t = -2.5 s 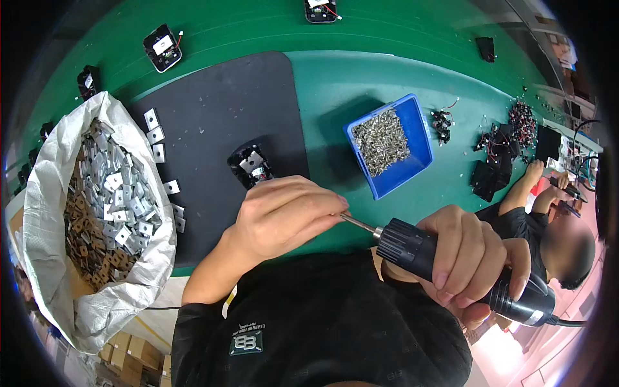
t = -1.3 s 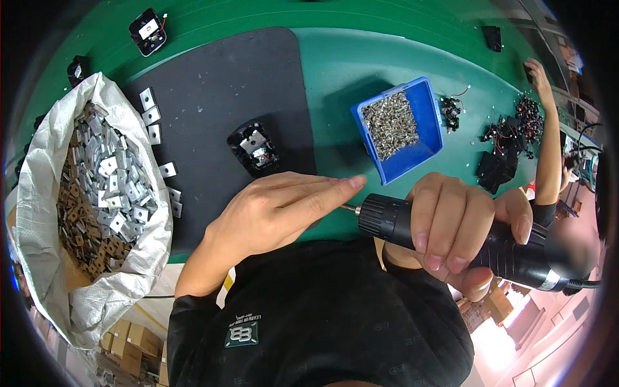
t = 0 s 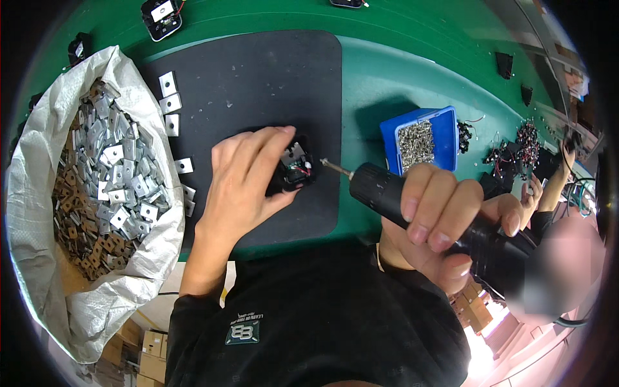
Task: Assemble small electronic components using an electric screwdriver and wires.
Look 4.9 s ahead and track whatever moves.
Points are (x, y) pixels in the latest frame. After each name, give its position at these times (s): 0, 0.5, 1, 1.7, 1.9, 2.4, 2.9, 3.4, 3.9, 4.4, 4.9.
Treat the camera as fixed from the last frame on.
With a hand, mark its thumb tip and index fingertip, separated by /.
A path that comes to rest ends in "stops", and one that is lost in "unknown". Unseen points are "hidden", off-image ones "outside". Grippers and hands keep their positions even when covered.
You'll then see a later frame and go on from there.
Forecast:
black electric screwdriver: (450, 224) (406, 216) (403, 225) (379, 263) (391, 262) (567, 240) (561, 170) (579, 275) (588, 192) (504, 156) (513, 211)
black plastic housing with wired module: (292, 164) (291, 165) (292, 165) (291, 163) (293, 163) (298, 136) (383, 7) outside stops
black plastic housing with wired module: (504, 65) (504, 65) (504, 65) (504, 65) (504, 65) (504, 65) (504, 65) (504, 65) (438, 82) (285, 147) (284, 142)
left hand: (284, 188)/(291, 130) (288, 191)/(300, 137) (288, 190)/(301, 139) (281, 192)/(301, 138) (284, 190)/(304, 137) (296, 161)/(298, 101) (373, 31)/outside (479, 60)/(493, 19) (482, 69)/(463, 9) (301, 178)/(281, 112) (248, 194)/(238, 156)
right hand: (461, 283)/(524, 223) (392, 270)/(463, 207) (380, 260)/(453, 223) (325, 270)/(368, 275) (330, 265)/(383, 266) unknown

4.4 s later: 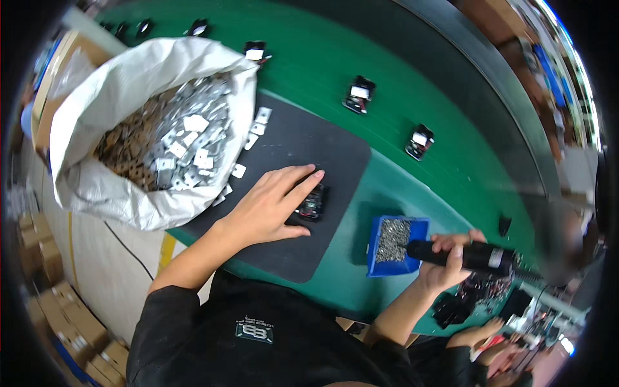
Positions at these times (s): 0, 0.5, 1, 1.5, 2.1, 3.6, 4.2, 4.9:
black electric screwdriver: (460, 255) (459, 291) (455, 293) (451, 300) (454, 302) (453, 326) (442, 313) (428, 288)
small metal plate with hole: (239, 171) (239, 171) (262, 199) (290, 194) (314, 192) (322, 193) stops
left hand: (305, 230)/(320, 176) (263, 221)/(275, 190) (249, 203)/(257, 189) (283, 194)/(282, 185) (302, 189)/(316, 175) (373, 280)/(384, 267) (361, 275)/(369, 257) (294, 223)/(327, 172)
right hand: (458, 246)/(475, 229) (464, 309)/(491, 279) (462, 309)/(489, 279) (457, 315)/(488, 284) (466, 322)/(492, 291) (459, 358)/(490, 331) (447, 350)/(482, 318) (436, 323)/(475, 289)

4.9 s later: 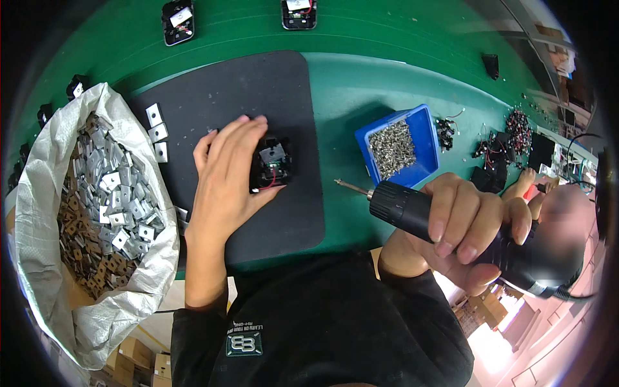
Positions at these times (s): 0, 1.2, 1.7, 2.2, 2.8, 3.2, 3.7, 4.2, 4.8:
black electric screwdriver: (464, 237) (394, 220) (404, 235) (542, 212) (559, 181) (579, 255) (582, 206) (528, 175) (487, 178)
black plastic housing with wired module: (271, 163) (288, 170) (292, 170) (274, 152) (384, 24) (377, 16) stops
black plastic housing with wired module: (490, 66) (490, 66) (490, 66) (490, 66) (490, 66) (490, 66) (477, 58) (280, 145) (251, 155)
small metal plate with hole: (273, 154) (289, 163) (294, 161) (276, 144) (385, 20) (381, 19) (374, 16) stops
small metal plate with hole: (154, 115) (154, 115) (154, 115) (154, 115) (154, 115) (154, 115) (154, 115) (154, 115) (172, 119)
left hand: (270, 190)/(263, 120) (294, 195)/(289, 140) (291, 192)/(290, 141) (274, 175)/(266, 116) (381, 51)/outside (467, 59)/(464, 13) (464, 68)/(485, 35) (288, 168)/(295, 107) (218, 128)/(165, 106)
right hand: (485, 289)/(527, 228) (368, 262)/(414, 222) (351, 257)/(396, 235) (530, 237)/(553, 143) (543, 248)/(560, 148) (558, 291)/(591, 205) (567, 266)/(587, 176) (535, 189)/(534, 117) (483, 184)/(502, 141)

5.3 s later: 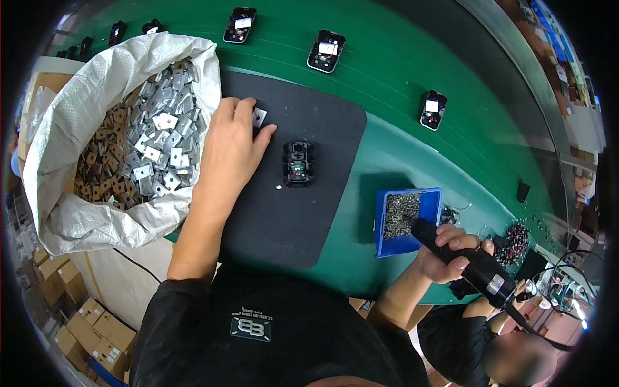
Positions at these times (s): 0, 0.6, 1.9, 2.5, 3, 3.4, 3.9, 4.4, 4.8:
black electric screwdriver: (464, 261) (468, 296) (467, 294) (465, 315) (461, 316) (455, 311) (446, 308) (413, 270) (377, 234)
black plastic housing with wired module: (298, 163) (298, 163) (298, 163) (298, 163) (298, 163) (298, 163) (298, 163) (298, 163) (302, 190)
small metal plate with hole: (258, 117) (262, 124) (300, 170) (300, 170) (300, 170) (300, 170) (300, 170) (300, 170) (304, 185)
left hand: (263, 125)/(253, 103) (255, 133)/(253, 123) (291, 175)/(299, 142) (380, 259)/(394, 240) (377, 257)/(391, 246) (372, 263)/(382, 249) (361, 265)/(374, 239) (286, 212)/(297, 145) (294, 213)/(313, 166)
right hand: (463, 270)/(489, 240) (476, 321)/(506, 287) (471, 322)/(501, 290) (473, 355)/(509, 323) (474, 358)/(516, 318) (462, 354)/(501, 316) (451, 352)/(500, 306) (410, 321)/(469, 269) (367, 274)/(432, 223)

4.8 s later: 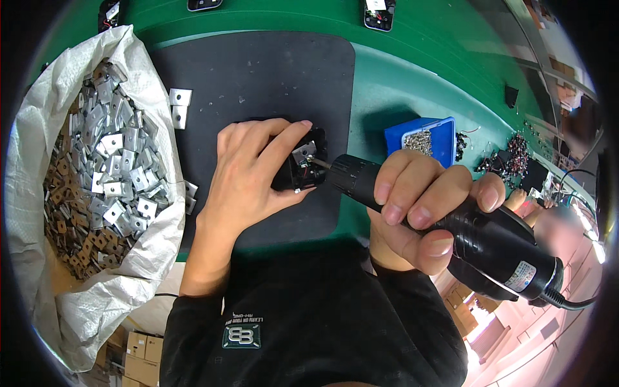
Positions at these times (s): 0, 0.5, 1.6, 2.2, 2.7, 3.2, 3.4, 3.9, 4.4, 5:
black electric screwdriver: (445, 223) (427, 216) (516, 180) (431, 71) (390, 123) stops
black plastic housing with wired module: (304, 159) (308, 157) (291, 144) (334, 57) (363, 7) stops
small metal plate with hole: (305, 152) (307, 149) (294, 132) (334, 50) (360, 4) stops
black plastic housing shell: hidden hidden hidden hidden hidden hidden hidden hidden (417, 242) (388, 199)
small circuit module with red wire: hidden hidden hidden hidden hidden hidden (450, 150) (450, 150) (450, 150) (459, 167)
left hand: (298, 182)/(307, 124) (301, 184)/(311, 125) (286, 164)/(295, 106) (314, 1)/outside (401, 43)/(395, 3) (276, 84)/(274, 57) (283, 135)/(286, 115) (406, 235)/(404, 226) (403, 251)/(432, 221) (390, 222)/(404, 173)
right hand: (433, 264)/(498, 196) (409, 254)/(474, 204) (553, 168)/(548, 118) (423, 107)/(475, 94) (476, 211)/(492, 213) (358, 204)/(361, 205) (361, 195)/(365, 193) (396, 210)/(397, 210) (426, 260)/(430, 231) (452, 165)/(459, 157)

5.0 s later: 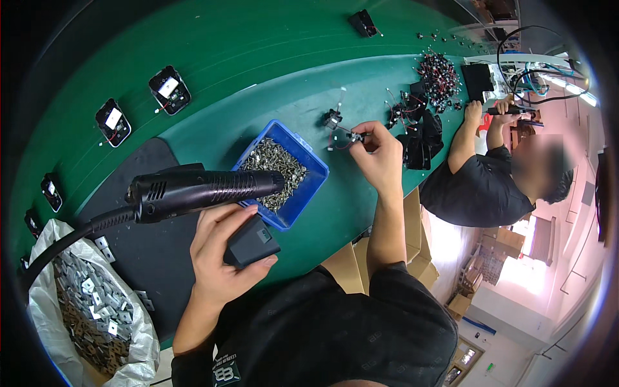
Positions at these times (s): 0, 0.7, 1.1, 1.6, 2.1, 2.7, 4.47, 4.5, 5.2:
black plastic housing shell: (251, 243) (273, 239) (257, 247) (233, 256) (213, 262) (199, 267) (382, 158) stops
small circuit module with red wire: (360, 138) (362, 174) (270, 224) (230, 244) (217, 250) (214, 248) (398, 171) stops
left hand: (273, 258)/(250, 212) (272, 264)/(252, 219) (259, 260)/(228, 240) (228, 257)/(212, 254) (210, 262)/(196, 265) (200, 270)/(197, 268) (315, 282)/(326, 277) (317, 281)/(328, 276) (346, 281)/(348, 273)
right hand: (351, 142)/(354, 130) (365, 179)/(356, 160) (269, 237)/(270, 212) (237, 249)/(240, 233) (228, 252)/(233, 243) (223, 249)/(229, 244) (407, 187)/(402, 182) (410, 192)/(404, 188) (346, 214)/(346, 212)

